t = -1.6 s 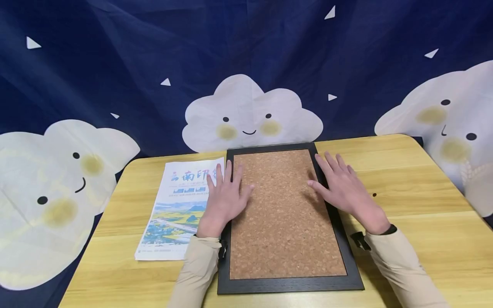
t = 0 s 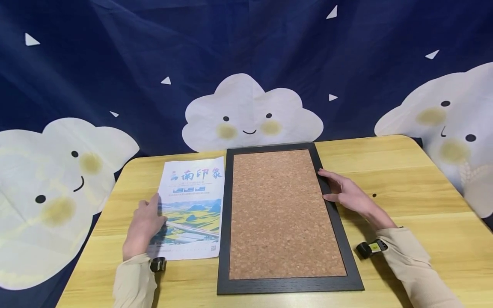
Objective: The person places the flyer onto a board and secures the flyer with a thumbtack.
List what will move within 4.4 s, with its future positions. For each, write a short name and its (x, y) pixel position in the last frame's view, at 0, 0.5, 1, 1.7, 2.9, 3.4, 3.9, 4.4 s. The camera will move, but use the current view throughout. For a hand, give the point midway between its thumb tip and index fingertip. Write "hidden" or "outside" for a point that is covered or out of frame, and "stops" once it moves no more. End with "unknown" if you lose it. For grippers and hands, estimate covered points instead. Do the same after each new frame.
colorful landscape flyer: (185, 207) (184, 208) (171, 189) (203, 163) (275, 204) stops
left hand: (157, 206) (145, 202) (133, 182) (158, 163) (245, 205) (245, 207) (242, 204) (244, 209)

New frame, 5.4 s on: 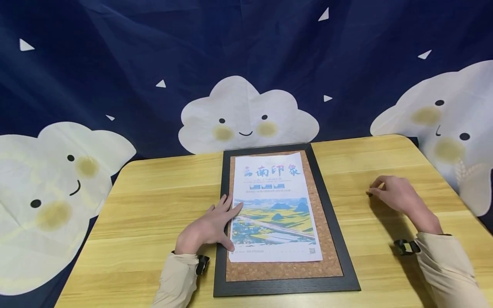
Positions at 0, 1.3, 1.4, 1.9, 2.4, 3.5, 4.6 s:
small dark thumbtack: (370, 195) (315, 163) (306, 160) (277, 159) (266, 161) (265, 166) (266, 168)
right hand: (371, 191) (315, 160) (307, 158) (278, 156) (267, 160) (265, 165) (268, 168)

